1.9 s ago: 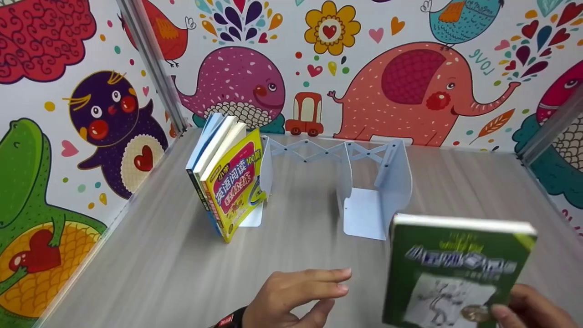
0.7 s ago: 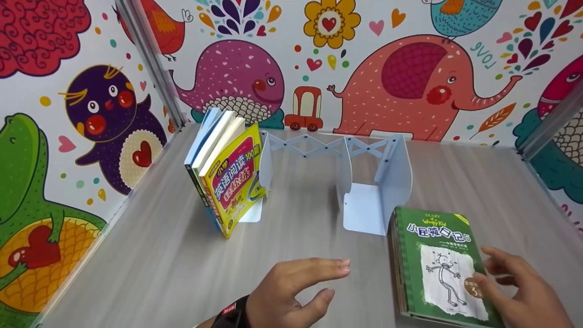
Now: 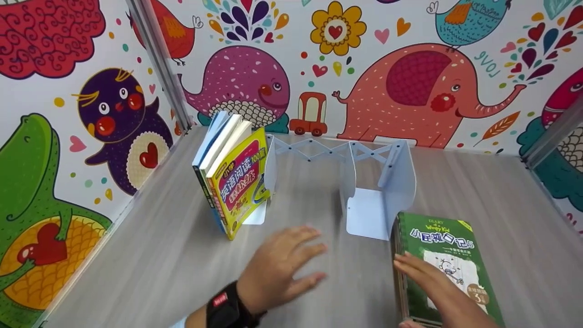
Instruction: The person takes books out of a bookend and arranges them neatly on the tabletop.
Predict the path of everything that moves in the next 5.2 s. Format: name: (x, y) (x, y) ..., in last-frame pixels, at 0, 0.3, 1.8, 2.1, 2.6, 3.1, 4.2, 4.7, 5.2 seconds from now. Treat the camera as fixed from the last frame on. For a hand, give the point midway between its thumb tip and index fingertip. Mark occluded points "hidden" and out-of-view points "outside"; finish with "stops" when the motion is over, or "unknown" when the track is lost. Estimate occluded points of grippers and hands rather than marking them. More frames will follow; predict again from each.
yellow English reading book: (240, 182) (240, 182) (237, 195) (233, 204) (299, 287) (320, 280) (322, 272) stops
left hand: (325, 265) (277, 211) (216, 214) (205, 233) (255, 283) (280, 244) (290, 251) (304, 256) (239, 177)
right hand: (394, 294) (394, 296) (404, 303) (403, 297) (378, 293) (367, 296) (357, 278) (386, 269) (401, 274)

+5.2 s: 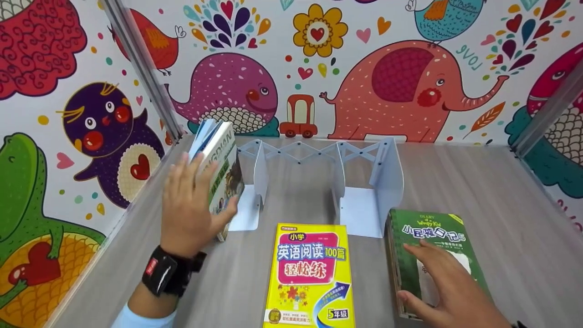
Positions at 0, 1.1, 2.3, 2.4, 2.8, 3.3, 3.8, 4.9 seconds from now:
white and green JINGDIAN book: (223, 178) (229, 186) (297, 272) (316, 293) (331, 298) (334, 266) (316, 278) (307, 277)
left hand: (227, 184) (212, 196) (249, 289) (264, 293) (289, 290) (266, 230) (267, 235) (292, 255)
right hand: (393, 271) (394, 281) (381, 284) (378, 288) (377, 309) (370, 285) (346, 285) (363, 271)

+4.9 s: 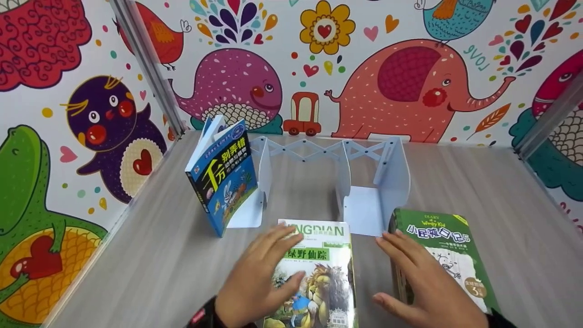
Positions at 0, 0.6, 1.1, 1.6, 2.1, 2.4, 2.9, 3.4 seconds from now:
blue book with cartoon rabbit: (225, 178) (228, 178) (231, 177) (219, 192) (233, 243) (304, 292) (320, 295) (320, 278)
left hand: (299, 253) (198, 157) (213, 180) (192, 202) (196, 248) (257, 268) (282, 266) (271, 226)
right hand: (369, 270) (376, 291) (378, 292) (382, 289) (373, 296) (362, 294) (361, 296) (356, 286)

